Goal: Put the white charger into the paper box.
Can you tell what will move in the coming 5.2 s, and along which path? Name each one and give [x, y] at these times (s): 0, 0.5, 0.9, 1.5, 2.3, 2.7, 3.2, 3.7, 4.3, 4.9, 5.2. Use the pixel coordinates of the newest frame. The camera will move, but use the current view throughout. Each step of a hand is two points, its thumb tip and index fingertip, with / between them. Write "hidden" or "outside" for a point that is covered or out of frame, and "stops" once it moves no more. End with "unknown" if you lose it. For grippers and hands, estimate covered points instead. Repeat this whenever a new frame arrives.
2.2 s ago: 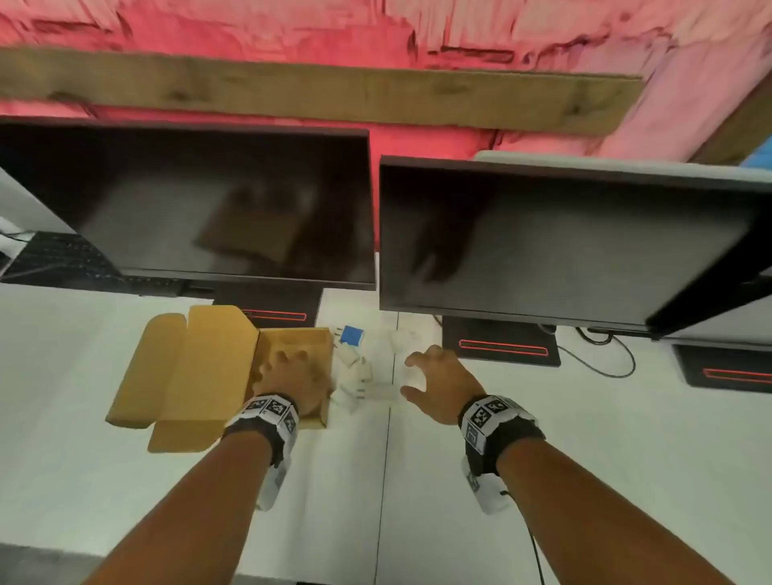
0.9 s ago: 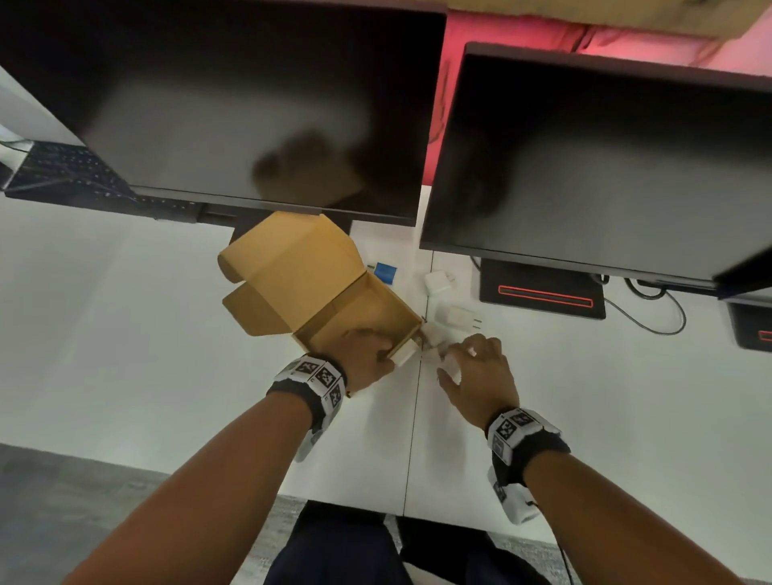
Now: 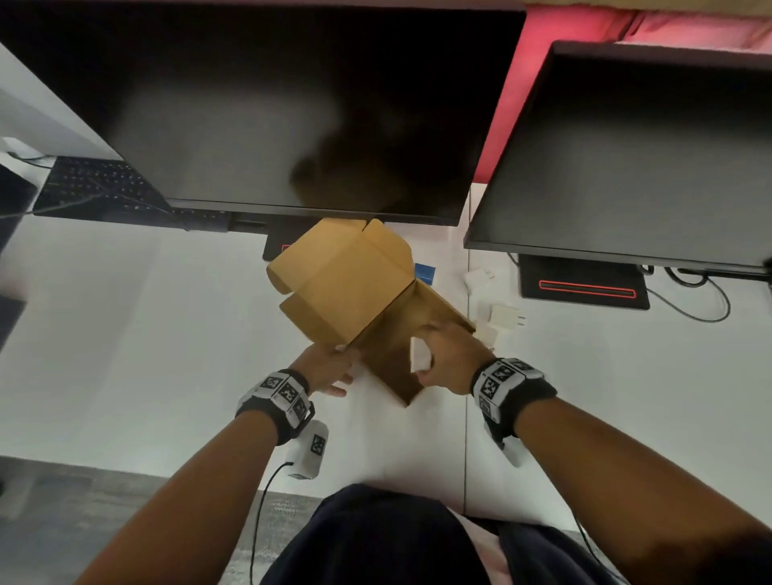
brown cardboard box: [376, 316] [398, 323] [396, 322] [371, 312] stops
white charger: [420, 355] [379, 355] [364, 349] [343, 342] stops
white charger: [479, 281] [479, 281] [479, 281] [480, 270] [364, 329] stops
white charger: hidden hidden hidden [500, 453] [500, 453] [500, 453] [494, 448] [410, 351] [389, 331] [391, 324] [391, 324]
white charger: [505, 317] [505, 317] [505, 317] [505, 317] [505, 317] [505, 317] [505, 317] [505, 317] [505, 317] [503, 306] [502, 301]
left hand: [363, 351]/[358, 352] [359, 345]/[364, 345] [360, 347]/[365, 343] [343, 340]/[345, 327] [344, 338]/[348, 327] [363, 332]/[348, 323] stops
right hand: [417, 376]/[417, 341] [393, 372]/[374, 345] [384, 358]/[377, 333] [490, 300]/[460, 270] [360, 352]/[372, 333] [397, 338]/[394, 325] [485, 466]/[495, 430] [411, 352]/[412, 340] [390, 330]/[393, 332] [498, 322]/[479, 299] [498, 316]/[500, 284]

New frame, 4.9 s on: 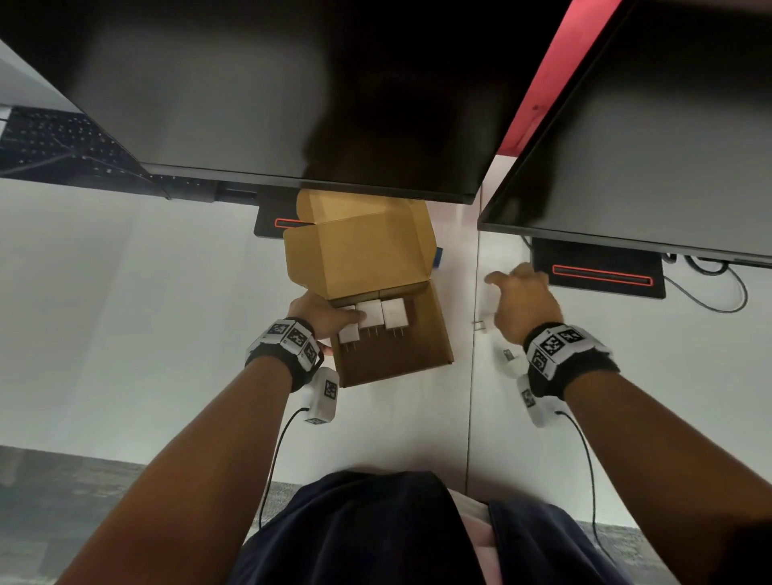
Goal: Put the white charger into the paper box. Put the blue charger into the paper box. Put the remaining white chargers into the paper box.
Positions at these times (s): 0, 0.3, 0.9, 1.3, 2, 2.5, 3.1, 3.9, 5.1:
white charger: [514, 292] [514, 287] [453, 298] [414, 305] [421, 305] stops
blue charger: [438, 257] [438, 257] [438, 257] [438, 257] [438, 257] [452, 276] [448, 283] [365, 356] [360, 365]
left hand: [364, 318]/[344, 303] [364, 317]/[344, 303] [367, 315]/[345, 301] [366, 320]/[346, 304] [352, 330]/[352, 315] [347, 330]/[351, 310] [347, 329]/[351, 311] [346, 327]/[350, 312] [355, 324]/[347, 305]
right hand: [508, 309]/[489, 283] [508, 303]/[513, 269] [418, 315]/[420, 311] [414, 326]/[421, 324] [452, 269]/[447, 258] [455, 286]/[455, 272] [433, 304]/[442, 271] [372, 363]/[359, 345] [485, 321]/[485, 310]

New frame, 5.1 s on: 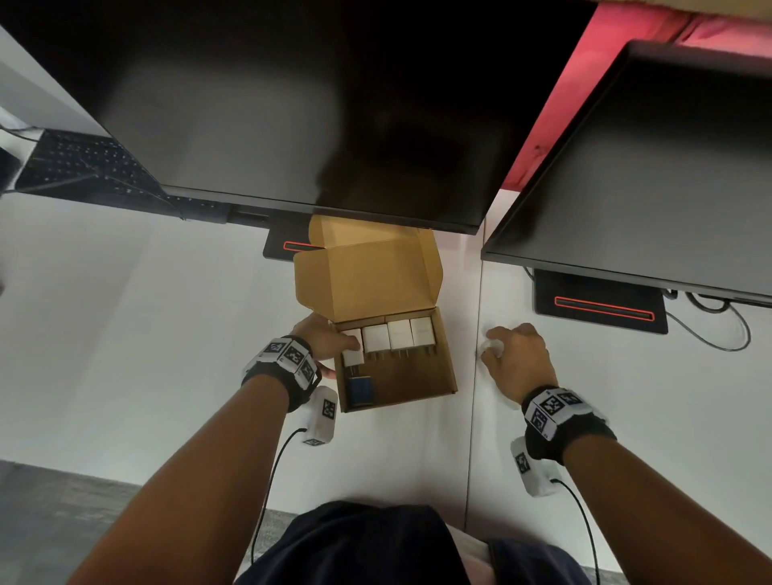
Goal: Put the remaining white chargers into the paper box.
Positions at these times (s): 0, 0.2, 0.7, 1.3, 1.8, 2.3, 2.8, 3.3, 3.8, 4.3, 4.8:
slim white charger: [493, 347] [497, 332] [389, 364] [379, 378] [380, 376] [380, 377] [386, 380] stops
small white charger: [514, 396] [514, 396] [514, 396] [514, 396] [514, 396] [514, 396] [497, 374] [479, 350] [410, 376] [401, 372] [402, 373]
left hand: [357, 348]/[350, 328] [357, 348]/[351, 330] [352, 348]/[355, 336] [357, 349]/[355, 337] [360, 348]/[353, 331] [356, 348]/[356, 334] [380, 333]/[355, 320] [373, 347]/[362, 330] [363, 357]/[361, 329] [371, 353]/[368, 330] [372, 354]/[368, 328]
right hand: [486, 350]/[487, 339] [484, 350]/[494, 323] [377, 370]/[388, 360] [378, 391]/[384, 376] [385, 382]/[386, 375] [386, 366]/[387, 359] [504, 388]/[532, 370] [469, 357]/[467, 339] [408, 378]/[411, 368] [394, 371]/[408, 376] [405, 370]/[408, 373]

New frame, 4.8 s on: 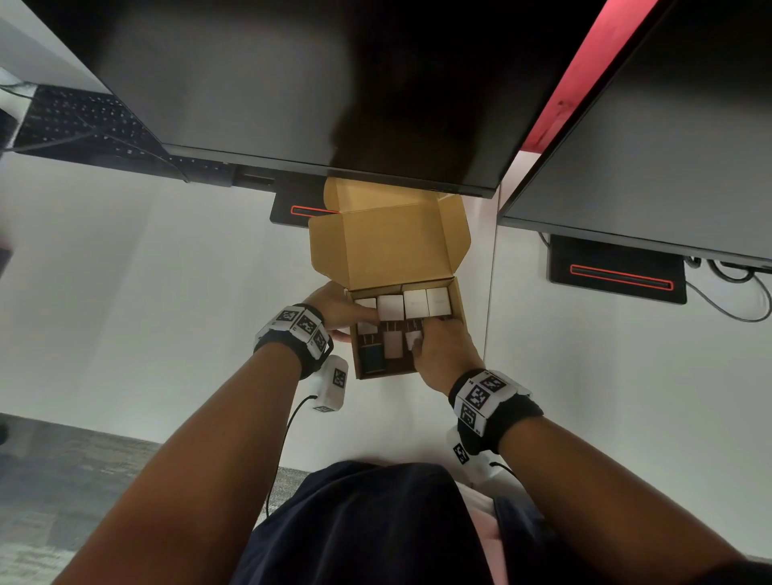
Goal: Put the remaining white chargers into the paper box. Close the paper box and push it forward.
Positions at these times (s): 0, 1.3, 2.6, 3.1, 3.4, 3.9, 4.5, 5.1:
brown cardboard box: [399, 285] [400, 284] [400, 285] [400, 287] [397, 312] [434, 312] [454, 337] [457, 333]
white charger: [367, 316] [371, 315] [371, 318] [378, 356] [378, 356] [378, 356] hidden hidden
small white charger: [413, 340] hidden [413, 339] [423, 363] [423, 363] [423, 363] hidden hidden
left hand: [382, 320]/[378, 295] [368, 320]/[367, 297] [372, 316]/[368, 295] [326, 292]/[337, 256] [335, 291]/[344, 285] [348, 272]/[369, 296] [402, 340]/[418, 302] [410, 341]/[410, 354]
right hand: [416, 337]/[418, 340] [405, 345]/[401, 324] [404, 338]/[415, 319] [463, 262]/[481, 241] [455, 247]/[440, 269] [543, 268]/[501, 284] [509, 360]/[521, 356] [500, 375]/[508, 386]

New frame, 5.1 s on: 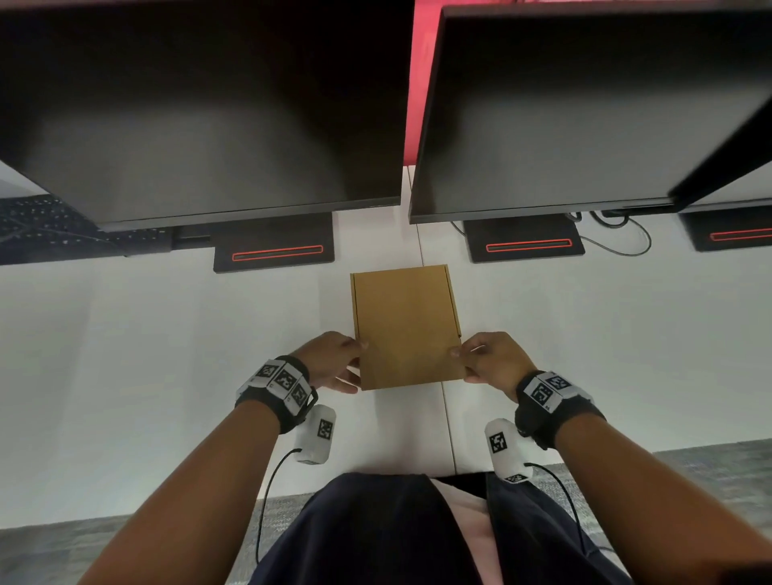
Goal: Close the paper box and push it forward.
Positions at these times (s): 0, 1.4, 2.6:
brown cardboard box: [407, 327] [402, 299] [428, 295]
left hand: [365, 343]/[370, 356] [369, 333]/[371, 275] [398, 330]/[403, 280]
right hand: [449, 350]/[460, 359] [455, 324]/[452, 308] [474, 323]/[470, 303]

